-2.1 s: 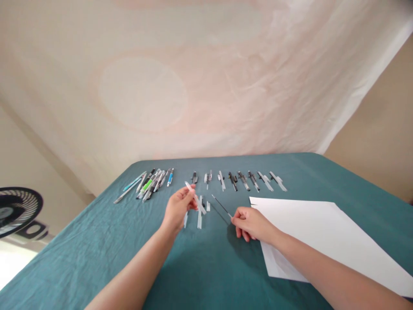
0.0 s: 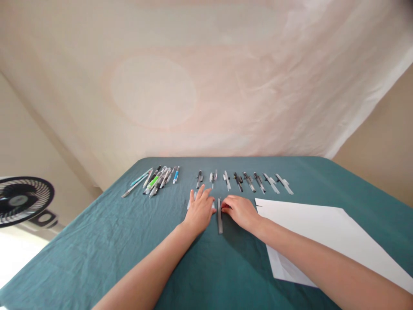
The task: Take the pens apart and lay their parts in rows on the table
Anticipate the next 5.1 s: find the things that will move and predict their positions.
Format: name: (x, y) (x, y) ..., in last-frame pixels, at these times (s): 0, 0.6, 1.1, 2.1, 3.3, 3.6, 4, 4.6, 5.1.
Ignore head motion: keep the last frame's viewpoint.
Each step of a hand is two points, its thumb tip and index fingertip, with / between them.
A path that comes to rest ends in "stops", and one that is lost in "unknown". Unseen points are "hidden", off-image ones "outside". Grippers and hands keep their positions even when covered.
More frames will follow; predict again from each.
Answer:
translucent pen barrel: hidden hidden hidden hidden (253, 198) (242, 205) (240, 215) (291, 213) (287, 211)
translucent pen cap: hidden hidden hidden hidden (260, 182) (240, 205) (238, 205) (235, 205) (234, 207)
left hand: (214, 209)/(216, 202) (216, 210)/(218, 203) (216, 211)/(219, 203) (158, 183)/(155, 186) (247, 219)/(244, 220) (242, 209)/(242, 206) (235, 219)/(237, 223) (235, 208)/(230, 211) (237, 219)/(235, 213)
right hand: (224, 209)/(225, 210) (223, 208)/(222, 207) (224, 207)/(224, 207) (258, 203)/(253, 203) (260, 187)/(247, 191) (249, 210)/(246, 213) (246, 220)/(246, 224) (252, 205)/(248, 206) (253, 203)/(248, 198)

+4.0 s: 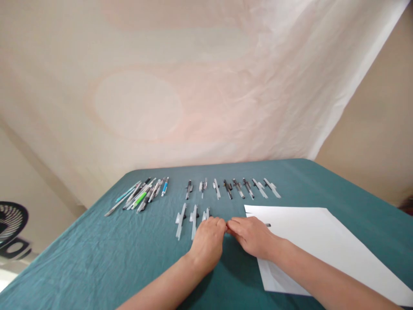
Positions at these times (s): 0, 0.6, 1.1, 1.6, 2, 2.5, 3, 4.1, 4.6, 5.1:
translucent pen barrel: (228, 226) (276, 220) (272, 218) (235, 211) (215, 212) (214, 212) stops
left hand: (222, 231)/(224, 234) (221, 220)/(218, 223) (225, 231)/(223, 224) (230, 222)/(233, 216) (207, 204)/(210, 203) (204, 203)/(206, 202) (214, 210)/(217, 209) stops
right hand: (233, 231)/(234, 235) (239, 215)/(236, 215) (239, 212)/(235, 208) (238, 209)/(229, 200) (231, 219)/(225, 228) (231, 219)/(229, 232) (229, 226)/(230, 238) (226, 228)/(227, 235) (226, 229)/(227, 232) (226, 225)/(225, 230)

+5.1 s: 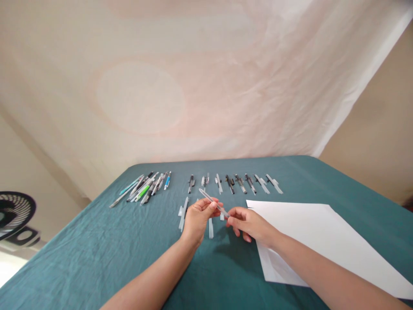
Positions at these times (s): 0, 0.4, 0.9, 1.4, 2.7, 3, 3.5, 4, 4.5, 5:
translucent pen barrel: (214, 203) (214, 202) (215, 204) (215, 203) (179, 186) (212, 207) (232, 220) (242, 222) (229, 221) (223, 219)
thin ink refill: hidden hidden hidden hidden (222, 214) (235, 209) (232, 213) (228, 217) (228, 217) hidden
left hand: (217, 203)/(218, 201) (216, 203)/(218, 201) (217, 204)/(218, 202) (218, 204)/(219, 202) (183, 187)/(183, 185) (214, 203)/(207, 190) (228, 210)/(228, 203) (228, 240)/(231, 242) (228, 245)/(228, 249) (227, 245)/(226, 249)
right hand: (229, 218)/(228, 223) (230, 217)/(228, 224) (230, 219)/(230, 224) (231, 217)/(228, 224) (239, 222)/(239, 226) (244, 218)/(248, 224) (236, 224)/(238, 230) (247, 214)/(246, 216) (233, 217)/(232, 215) (227, 215)/(226, 213)

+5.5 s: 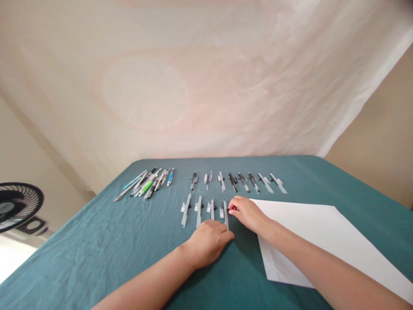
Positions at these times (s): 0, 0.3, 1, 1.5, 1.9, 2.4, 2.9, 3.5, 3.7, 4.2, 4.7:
translucent pen barrel: hidden hidden hidden (163, 170) (232, 204) (239, 223) (230, 194) (236, 214) (236, 213) (244, 216) (275, 218)
translucent pen cap: hidden hidden hidden (170, 158) (237, 188) (241, 201) (238, 195) hidden hidden hidden (237, 210)
white paper sheets: (321, 242) (321, 242) (321, 242) (323, 245) (326, 246) (367, 260) (365, 257) stops
left hand: (228, 239)/(230, 241) (219, 225)/(225, 224) unknown
right hand: (231, 212)/(231, 212) (234, 211)/(232, 210) (264, 197)/(262, 199) (264, 200)/(268, 203) (272, 197)/(275, 204) (301, 205)/(298, 204) (245, 201)/(242, 206) (241, 219)/(237, 221) (241, 218)/(234, 216) (238, 218)/(240, 219) (236, 214)/(246, 221)

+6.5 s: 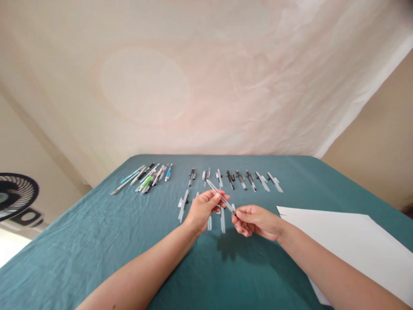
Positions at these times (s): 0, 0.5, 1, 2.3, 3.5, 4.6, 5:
translucent pen barrel: (221, 196) (219, 196) (219, 196) (220, 197) (219, 195) (196, 182) (206, 188)
thin ink refill: hidden hidden hidden hidden hidden (230, 204) (243, 208)
left hand: (221, 194)/(224, 194) (221, 194)/(224, 195) (220, 194)/(223, 195) (222, 196)/(224, 195) (221, 194)/(223, 194) (198, 181)/(199, 181) (205, 185)/(208, 185)
right hand: (237, 213)/(235, 222) (235, 214)/(233, 222) (236, 214)/(235, 218) (236, 212)/(233, 219) (235, 211)/(236, 216) (249, 215)/(249, 222) (252, 219)/(261, 228)

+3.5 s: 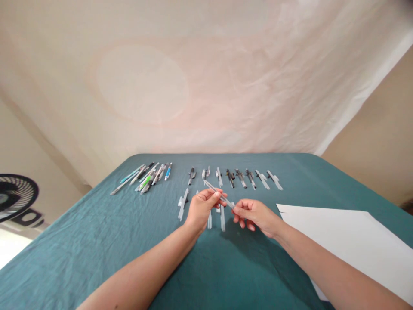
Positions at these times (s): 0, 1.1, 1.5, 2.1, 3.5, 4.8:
translucent pen barrel: (219, 194) (195, 181) (206, 187) (214, 194) (242, 211) (238, 213)
thin ink refill: hidden (230, 203) (243, 206) (238, 214) (238, 214) hidden
left hand: (220, 193)/(222, 193) (197, 180)/(198, 179) (205, 184)/(207, 184) (216, 192)/(217, 188) (231, 214)/(232, 205) (229, 210)/(232, 207)
right hand: (235, 210)/(236, 214) (249, 213)/(249, 220) (252, 217)/(261, 226) (251, 206)/(247, 205) (248, 221)/(259, 229) (248, 212)/(248, 208)

